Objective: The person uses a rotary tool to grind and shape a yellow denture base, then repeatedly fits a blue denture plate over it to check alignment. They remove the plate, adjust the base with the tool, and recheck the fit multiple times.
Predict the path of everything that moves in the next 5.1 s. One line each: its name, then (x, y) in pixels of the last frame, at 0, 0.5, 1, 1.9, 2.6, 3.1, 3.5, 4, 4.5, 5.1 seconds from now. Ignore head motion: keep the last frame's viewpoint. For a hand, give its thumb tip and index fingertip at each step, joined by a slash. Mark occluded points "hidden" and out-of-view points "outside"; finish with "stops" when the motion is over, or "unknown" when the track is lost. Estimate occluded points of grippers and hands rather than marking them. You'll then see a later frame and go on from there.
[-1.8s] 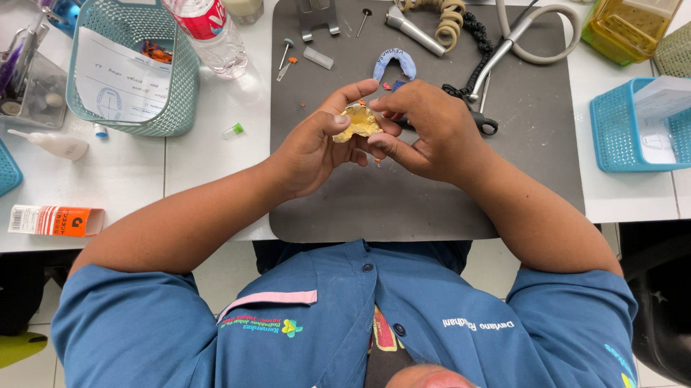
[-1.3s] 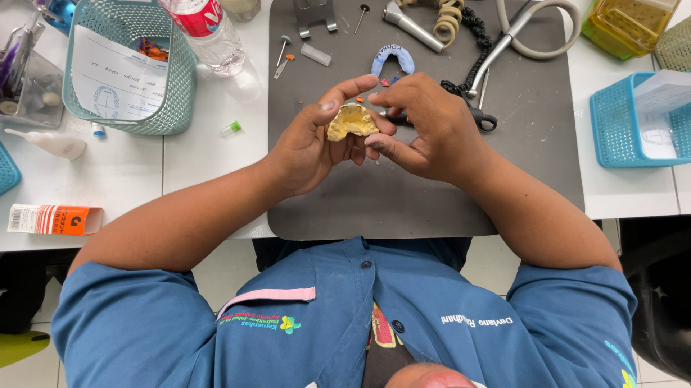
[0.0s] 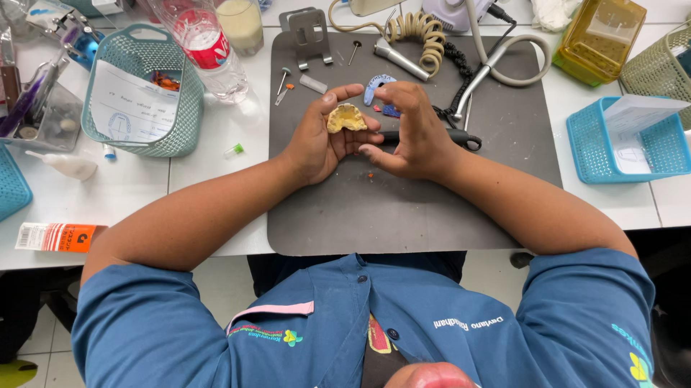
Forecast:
left hand: (331, 94)/(361, 91) (337, 100)/(369, 99) (329, 97)/(363, 94) (337, 100)/(368, 96) (358, 110)/(372, 98) (364, 118)/(375, 103) (344, 105)/(375, 104) (342, 100)/(376, 105) (329, 91)/(374, 101) (361, 134)/(371, 99)
right hand: (366, 151)/(381, 94) (364, 151)/(370, 98) (362, 151)/(369, 97) (370, 154)/(369, 101) (368, 144)/(370, 95) (372, 148)/(370, 101) (371, 146)/(373, 107) (423, 82)/(423, 61) (416, 101)/(416, 94) (392, 142)/(388, 110)

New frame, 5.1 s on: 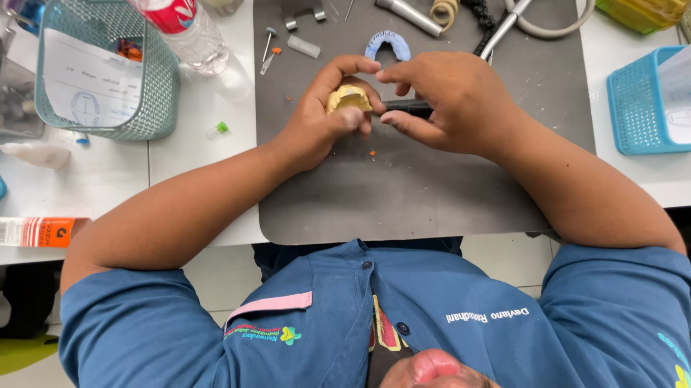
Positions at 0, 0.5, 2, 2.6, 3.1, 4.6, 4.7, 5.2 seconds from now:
yellow dental cast: (349, 100) (349, 144) (349, 148) (347, 155) (349, 161) (369, 121) stops
left hand: (360, 113)/(371, 70) (380, 168)/(388, 125) (377, 182)/(380, 137) (375, 180)/(381, 146) (375, 185)/(379, 154) (352, 111)/(393, 89) (351, 109)/(396, 93) (341, 114)/(397, 94)
right hand: (396, 119)/(391, 82) (387, 138)/(403, 119) (376, 148)/(397, 142) (383, 148)/(398, 146) (379, 159)/(398, 156) (380, 143)/(389, 102) (379, 144)/(388, 103) (386, 135)/(388, 103)

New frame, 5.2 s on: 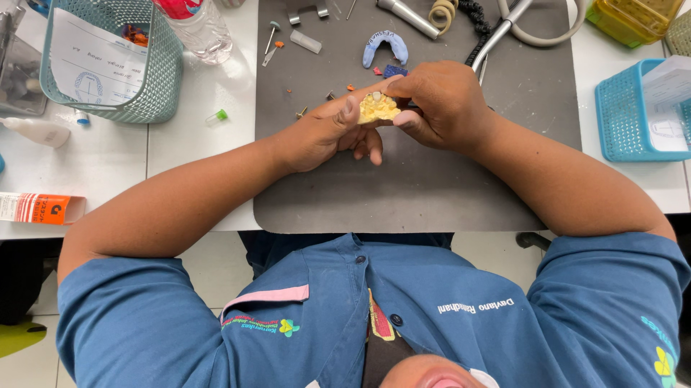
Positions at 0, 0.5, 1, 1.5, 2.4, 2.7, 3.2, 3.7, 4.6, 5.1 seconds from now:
yellow dental cast: (377, 108) (358, 61) (363, 68) (368, 67) (372, 100) (373, 107) (373, 123) (379, 114) (371, 111) (361, 96)
blue dental arch cast: (384, 40) (384, 40) (384, 40) (384, 40) (384, 40) (384, 40) (384, 40) (384, 40) (388, 43) (381, 69)
red and blue articulating paper strip: (395, 71) (395, 71) (395, 71) (405, 71) (397, 82) (392, 92) (379, 108) (372, 81) (349, 76) (335, 63)
left hand: (349, 99)/(402, 85) (352, 69)/(358, 34) (363, 84)/(366, 42) (363, 82)/(370, 43) (365, 96)/(385, 86) (372, 112)/(388, 96) (375, 122)/(385, 117) (372, 102)/(389, 101) (363, 96)/(383, 94) (335, 79)/(372, 74)
right hand: (390, 124)/(393, 93) (427, 50)/(431, 48) (405, 83)/(419, 67) (405, 85)/(416, 69) (406, 89)/(399, 76) (398, 95)/(390, 88) (392, 115)/(381, 106) (407, 46)/(412, 26) (383, 66)/(393, 27) (389, 98)/(394, 47)

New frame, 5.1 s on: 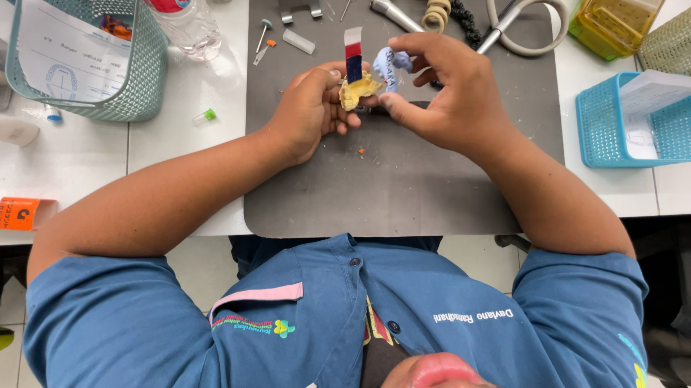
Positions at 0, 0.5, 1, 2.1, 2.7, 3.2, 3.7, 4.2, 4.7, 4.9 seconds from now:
yellow dental cast: (360, 92) (353, 88) (353, 82) (350, 75) (361, 106) (367, 110) (373, 114) (370, 110) (349, 88) (347, 92)
blue dental arch cast: (387, 65) (361, 84) (364, 80) (354, 91) (355, 126) (362, 130) (364, 129) (363, 123) (349, 104) (348, 109)
red and blue articulating paper strip: (353, 55) (353, 45) (361, 49) (379, 73) (389, 121) (398, 126) (390, 140) (384, 138) (379, 96) (382, 101)
left hand: (334, 72)/(371, 70) (344, 82)/(363, 62) (347, 80)/(361, 52) (369, 106)/(367, 48) (373, 132)/(378, 85) (379, 144)/(381, 86) (363, 148)/(383, 103) (358, 138)/(371, 99) (360, 111)/(352, 78) (359, 114)/(353, 83)
right hand: (390, 96)/(398, 44) (363, 117)/(371, 65) (367, 115)/(378, 68) (363, 116)/(377, 93) (370, 138)/(391, 110) (381, 119)/(402, 109) (375, 126)/(398, 93) (376, 122)/(385, 92) (375, 120)/(383, 67) (382, 114)/(382, 80)

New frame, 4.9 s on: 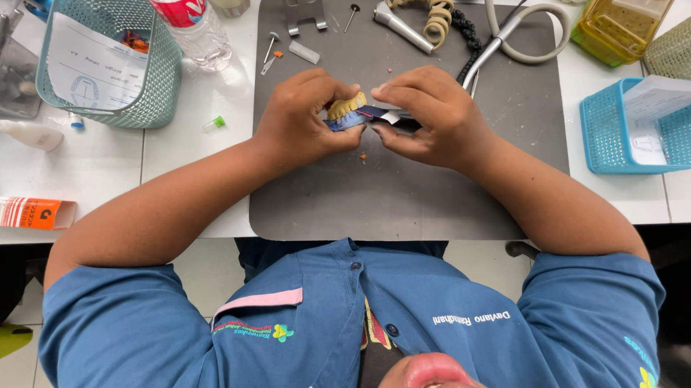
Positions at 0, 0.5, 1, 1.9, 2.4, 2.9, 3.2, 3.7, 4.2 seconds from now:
yellow dental cast: (345, 105) (349, 112) (337, 80) (353, 106) (353, 92) (354, 90) (362, 92) (358, 102) (358, 112)
blue dental arch cast: (347, 121) (349, 129) (350, 90) (365, 123) (368, 99) (381, 87) (394, 55) (371, 59) (371, 59)
red and blue articulating paper strip: (379, 113) (391, 86) (404, 58) (399, 78) (407, 66) stops
small white tooth piece: hidden hidden hidden hidden hidden hidden hidden (365, 91) (362, 107)
left hand: (357, 125)/(351, 96) (359, 137)/(357, 106) (353, 102)/(336, 83) (365, 138)/(355, 109) (366, 112)/(355, 85) (340, 81)/(351, 75) (342, 81)/(348, 77) (352, 92)/(354, 91) (359, 117)/(349, 111)
right hand: (380, 126)/(378, 92) (378, 127)/(376, 118) (415, 63)/(416, 55) (410, 83)/(415, 73) (371, 113)/(382, 83) (393, 91)/(403, 74) (396, 60)/(407, 50) (375, 102)/(374, 84) (366, 112)/(373, 103)

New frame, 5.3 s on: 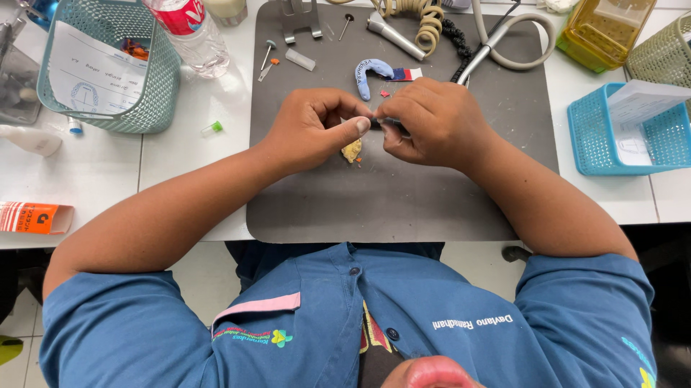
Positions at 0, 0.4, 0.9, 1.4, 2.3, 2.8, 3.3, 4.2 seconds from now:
black rotary handpiece: (384, 123) (384, 123) (384, 123) (397, 121) (410, 101) (410, 129) (408, 132) (408, 135)
small white tooth piece: (373, 119) (370, 119) (366, 127) (361, 127) (357, 128) (365, 142) stops
left hand: (364, 126)/(364, 121) (367, 133)/(370, 127) (363, 137)/(358, 127) (359, 130)/(351, 121) (358, 133)/(346, 123) (364, 141)/(355, 138) stops
right hand: (389, 121)/(389, 113) (384, 120)/(377, 118) (393, 124)/(390, 96) (397, 135)/(397, 117) (394, 116)/(410, 108) (370, 159)/(416, 137) stops

